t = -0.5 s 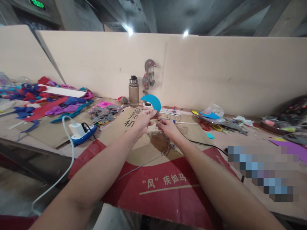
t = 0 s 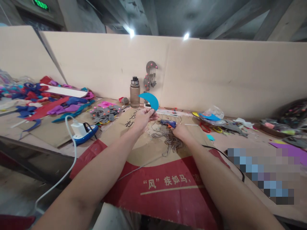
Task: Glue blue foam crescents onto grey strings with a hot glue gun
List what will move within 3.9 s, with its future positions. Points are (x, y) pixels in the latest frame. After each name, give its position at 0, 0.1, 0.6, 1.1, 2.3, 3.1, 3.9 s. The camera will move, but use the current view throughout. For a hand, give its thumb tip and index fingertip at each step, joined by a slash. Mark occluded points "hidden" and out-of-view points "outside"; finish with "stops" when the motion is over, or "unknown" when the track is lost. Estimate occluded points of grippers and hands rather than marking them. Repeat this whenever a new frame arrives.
blue foam crescent: (152, 100) (151, 99) (150, 100) (149, 101) (148, 99) (143, 98) (154, 99)
blue hot glue gun: (170, 124) (170, 123) (176, 107) hidden (165, 110) (165, 109) (171, 122)
left hand: (155, 109)/(155, 113) (154, 109)/(154, 113) (152, 110)/(153, 113) (152, 110)/(152, 114) (152, 109)/(151, 113) (147, 106)/(148, 110) (156, 111)/(157, 112)
right hand: (172, 127)/(174, 128) (172, 128)/(173, 128) (174, 114)/(175, 113) unknown

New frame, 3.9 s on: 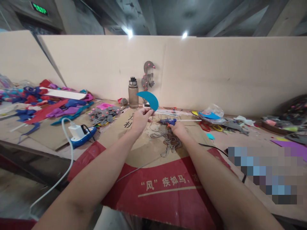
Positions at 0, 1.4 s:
blue hot glue gun: (170, 122) (163, 121)
right hand: (169, 125)/(172, 127) (163, 113)/(163, 116)

